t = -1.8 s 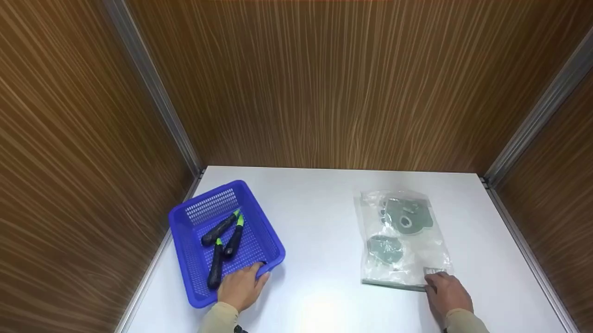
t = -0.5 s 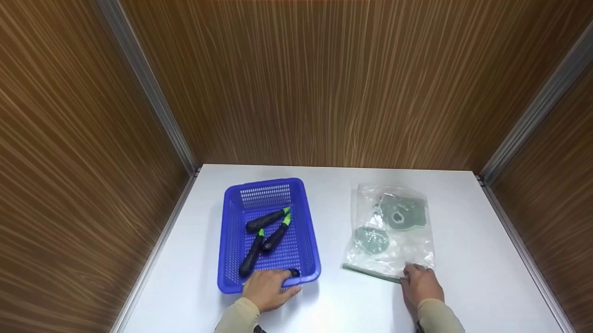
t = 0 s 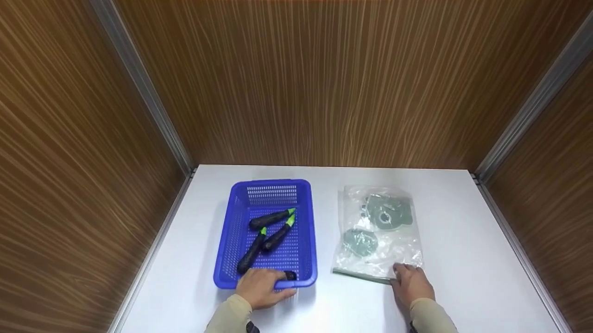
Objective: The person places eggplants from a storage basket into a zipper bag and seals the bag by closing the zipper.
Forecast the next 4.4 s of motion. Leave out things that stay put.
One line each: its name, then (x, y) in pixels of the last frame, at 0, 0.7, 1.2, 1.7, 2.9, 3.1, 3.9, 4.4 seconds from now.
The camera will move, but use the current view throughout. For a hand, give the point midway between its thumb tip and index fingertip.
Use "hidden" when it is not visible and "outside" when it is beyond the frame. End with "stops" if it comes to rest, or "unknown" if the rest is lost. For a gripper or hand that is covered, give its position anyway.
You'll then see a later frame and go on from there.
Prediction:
left hand: (296, 285) (291, 280) (290, 277) (276, 241) (269, 211) (268, 212) (269, 221) (271, 220)

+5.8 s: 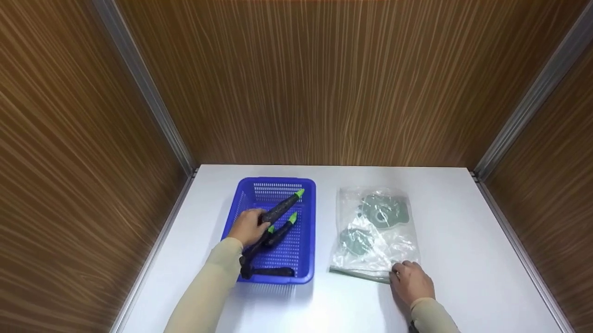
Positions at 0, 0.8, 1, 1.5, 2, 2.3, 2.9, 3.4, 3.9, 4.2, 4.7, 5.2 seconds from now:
dark eggplant with green stem: (280, 209) (301, 219) (311, 226) (326, 238) (335, 251) (341, 253) (348, 256) (361, 261) (372, 264) (375, 262) (373, 260) (376, 249)
left hand: (274, 216) (292, 226) (301, 233) (314, 243) (322, 252) (328, 252) (337, 253) (352, 258) (364, 260) (368, 259) (369, 262) (365, 253)
right hand: (396, 270) (398, 257) (396, 254) (395, 248) (394, 245) (394, 246) (391, 248) (390, 250) (387, 251) (388, 253) (383, 257) (384, 259)

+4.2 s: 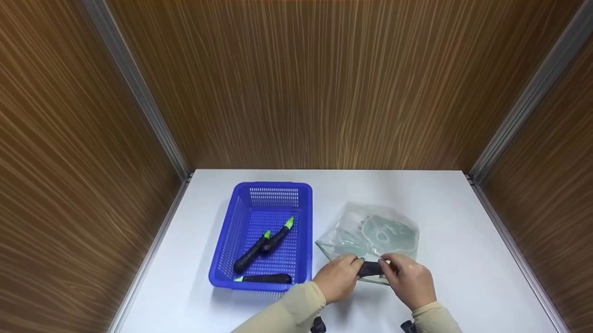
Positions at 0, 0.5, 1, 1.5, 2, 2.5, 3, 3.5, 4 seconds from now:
dark eggplant with green stem: (372, 268) (371, 266) (374, 255) (362, 242) (352, 238) (350, 238) (351, 237) (349, 234) (351, 239)
left hand: (366, 265) (367, 268) (363, 259) (351, 252) (350, 249) (349, 249) (352, 250) (361, 257) (371, 277)
right hand: (386, 258) (381, 263) (381, 265) (384, 268) (385, 271) (384, 272) (382, 271) (386, 268) (386, 265)

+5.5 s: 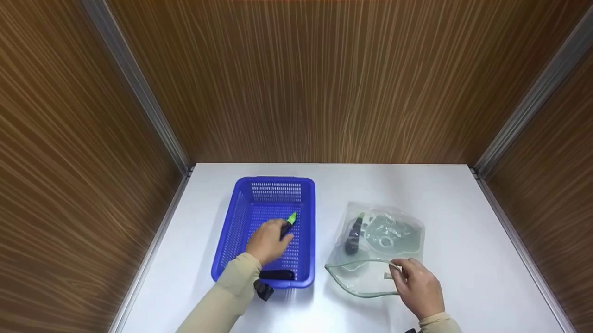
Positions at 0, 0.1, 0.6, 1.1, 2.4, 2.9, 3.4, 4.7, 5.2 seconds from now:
left hand: (295, 226) (290, 224) (269, 226) (262, 231) (260, 253) unknown

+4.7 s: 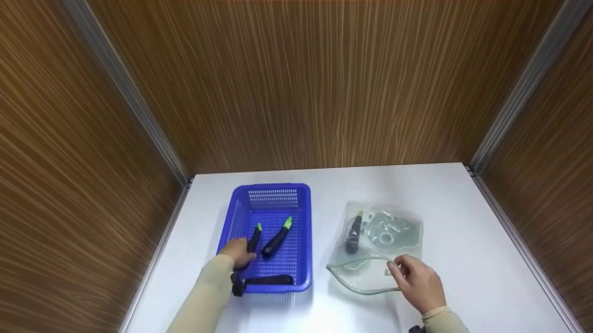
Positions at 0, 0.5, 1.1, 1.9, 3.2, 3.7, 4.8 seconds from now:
dark eggplant with green stem: (252, 245) (254, 245) (255, 244) (265, 237) (308, 252) (324, 261) (341, 271)
left hand: (258, 251) (254, 257) (256, 255) (267, 244) (301, 256) (315, 266) (332, 273)
right hand: (396, 262) (396, 263) (395, 263) (392, 262) (388, 255) stops

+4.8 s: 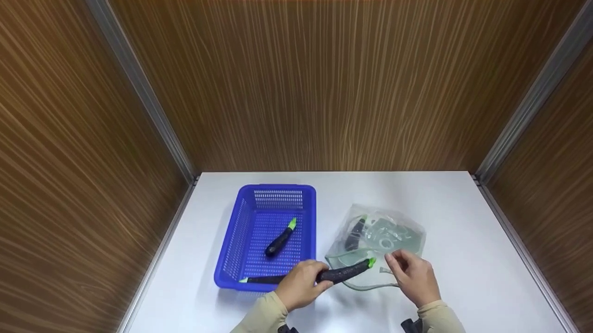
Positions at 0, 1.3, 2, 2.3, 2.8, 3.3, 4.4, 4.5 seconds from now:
dark eggplant with green stem: (346, 273) (367, 276) (373, 277) (374, 277) (374, 270) (374, 255) (358, 244) (358, 244)
left hand: (336, 274) (361, 273) (369, 271) (372, 274) (372, 272) (368, 261) (356, 251) (357, 253)
right hand: (392, 255) (389, 258) (386, 262) (385, 264) (383, 269) (382, 272) stops

